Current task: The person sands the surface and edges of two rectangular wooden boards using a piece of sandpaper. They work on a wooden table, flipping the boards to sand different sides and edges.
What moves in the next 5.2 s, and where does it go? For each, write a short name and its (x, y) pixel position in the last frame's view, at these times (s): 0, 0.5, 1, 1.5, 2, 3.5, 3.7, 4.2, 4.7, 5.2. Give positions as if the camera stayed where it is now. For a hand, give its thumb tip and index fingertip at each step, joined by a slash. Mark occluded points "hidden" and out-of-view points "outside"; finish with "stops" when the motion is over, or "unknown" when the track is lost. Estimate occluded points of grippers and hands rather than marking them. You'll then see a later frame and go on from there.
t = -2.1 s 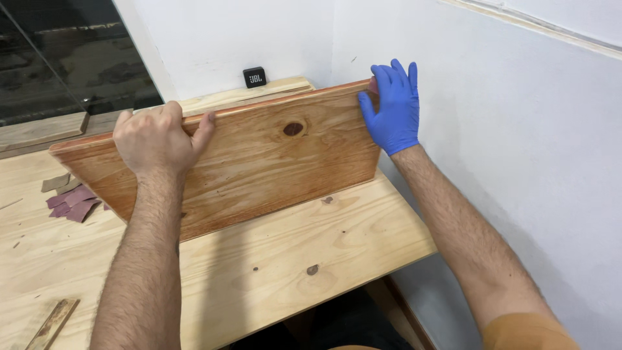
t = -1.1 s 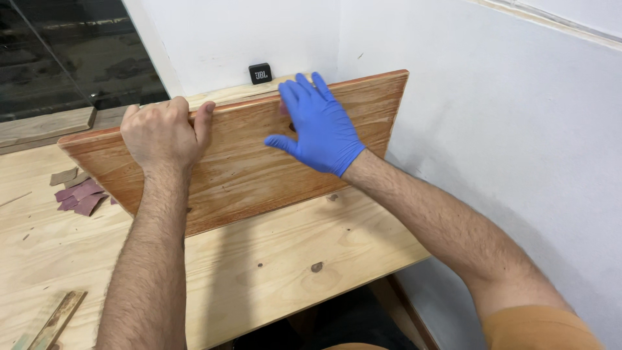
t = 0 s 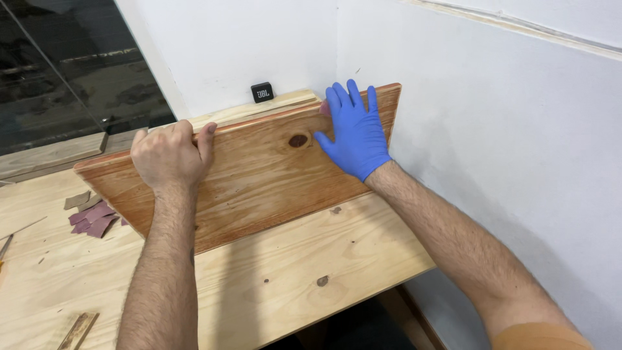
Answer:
rectangular stained wooden board with a large dark knot: (258, 175) (255, 178) (253, 177) (252, 173) (240, 177) (265, 167) (263, 167) (257, 166) stops
piece of maroon sandpaper: (327, 107) (366, 104) (357, 102) (259, 126) (226, 139) (361, 167) (342, 182) (357, 171) (371, 160) (378, 143)
left hand: (211, 123)/(186, 144) (210, 126)/(185, 153) (214, 130)/(183, 152) (199, 124)/(183, 142) (194, 122)/(182, 141) (212, 123)/(187, 140) (208, 117)/(187, 143) (214, 114)/(186, 143) (224, 124)/(186, 148) (226, 132)/(188, 153)
right hand: (316, 134)/(327, 93) (370, 138)/(372, 87) (360, 134)/(355, 95) (276, 161)/(262, 110) (248, 174)/(224, 119) (332, 180)/(369, 157) (318, 204)/(353, 175) (332, 188)/(366, 161) (353, 167)/(384, 153) (364, 150)/(392, 132)

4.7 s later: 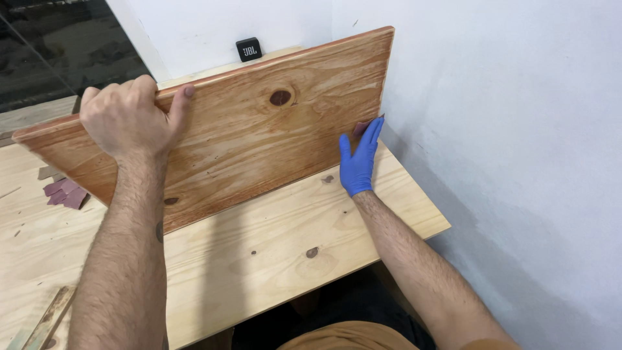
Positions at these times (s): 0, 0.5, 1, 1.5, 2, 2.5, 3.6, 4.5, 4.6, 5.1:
rectangular stained wooden board with a large dark knot: (233, 136) (232, 138) (229, 140) (229, 147) (222, 149) (213, 155) (256, 212) (261, 241) stops
piece of maroon sandpaper: (364, 127) (373, 108) (385, 49) (308, 65) (238, 89) (195, 88) (312, 206) (296, 191) (309, 170) (387, 212)
left hand: (189, 84)/(148, 113) (190, 93)/(148, 118) (188, 92)/(149, 121) (183, 94)/(147, 124) (176, 90)/(145, 123) (140, 90)/(141, 112) (249, 242)/(194, 237) (250, 299)/(231, 267) (245, 295)/(229, 254) (243, 297)/(227, 253)
right hand: (344, 135)/(379, 120) (356, 116)/(389, 95) (369, 62)/(405, 33) (287, 119)/(306, 54) (232, 154)/(228, 83) (194, 134)/(198, 74) (307, 198)/(294, 188) (298, 230)/(292, 184) (304, 202)/(308, 162) (363, 248)/(387, 202)

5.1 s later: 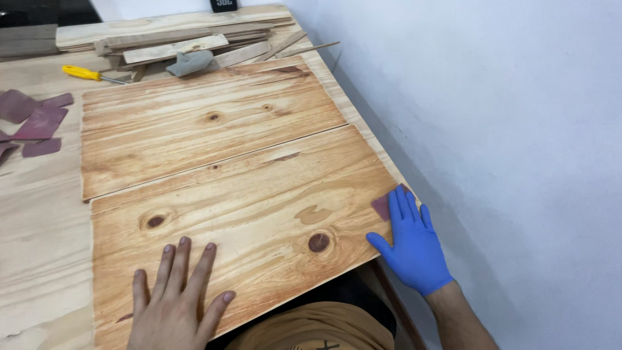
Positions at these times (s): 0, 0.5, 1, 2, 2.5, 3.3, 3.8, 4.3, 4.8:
piece of maroon sandpaper: (388, 203) (389, 203) (347, 195) (349, 144) (341, 138) (274, 160) (238, 167) (262, 134) (275, 128)
right hand: (361, 240)/(387, 192) (355, 236)/(389, 191) (324, 234)/(350, 184) (334, 178)/(349, 135) (326, 163)/(336, 138) (274, 198)/(275, 144) (240, 211)/(237, 156) (248, 169)/(259, 130) (258, 159)/(270, 123)

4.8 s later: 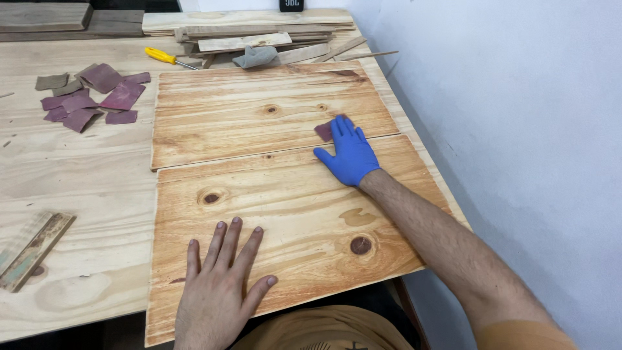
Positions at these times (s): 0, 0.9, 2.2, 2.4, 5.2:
piece of maroon sandpaper: (329, 129) (284, 166) (148, 222) (146, 257) (383, 254)
right hand: (310, 156)/(325, 124) (291, 198)/(279, 157) (166, 276)/(154, 211) (175, 310)/(143, 250) (366, 302)/(383, 243)

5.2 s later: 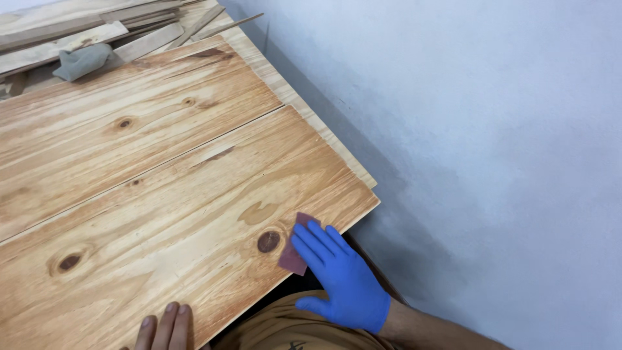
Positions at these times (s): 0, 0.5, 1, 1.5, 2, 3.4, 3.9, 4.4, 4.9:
piece of maroon sandpaper: (297, 245) (239, 277) (293, 179) (330, 172) (287, 246) (298, 243) (273, 231) (290, 172) (288, 137)
right hand: (293, 301)/(295, 234) (252, 324)/(235, 267) (274, 231)/(292, 168) (312, 211)/(329, 161) (286, 313)/(281, 233) (299, 312)/(297, 228) (279, 298)/(271, 217) (277, 230)/(284, 163) (282, 177)/(287, 126)

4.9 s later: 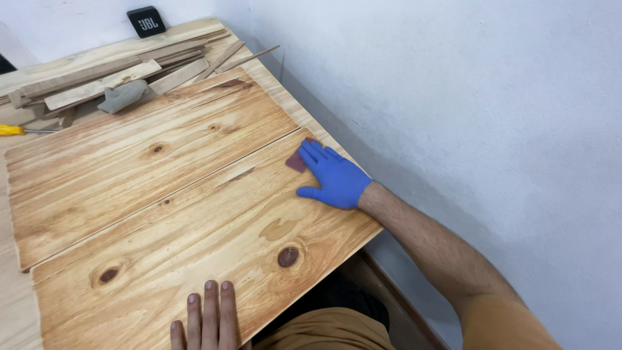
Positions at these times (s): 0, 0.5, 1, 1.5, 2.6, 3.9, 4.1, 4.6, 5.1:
piece of maroon sandpaper: (300, 157) (268, 229) (245, 197) (224, 238) (212, 308) (245, 311) (323, 213) (348, 211) (311, 270)
left hand: (257, 335)/(225, 283) (250, 326)/(222, 282) (246, 324)/(220, 282) (252, 322)/(213, 282) outside/(152, 309) outside/(149, 311) outside/(151, 314) (248, 326)/(224, 287) (251, 328)/(218, 287)
right hand: (295, 195)/(299, 147) (281, 278)/(259, 218) (257, 243)/(241, 185) (248, 299)/(218, 233) outside/(207, 293) outside/(237, 300) (326, 269)/(317, 210) (328, 272)/(342, 208) (315, 345)/(313, 255)

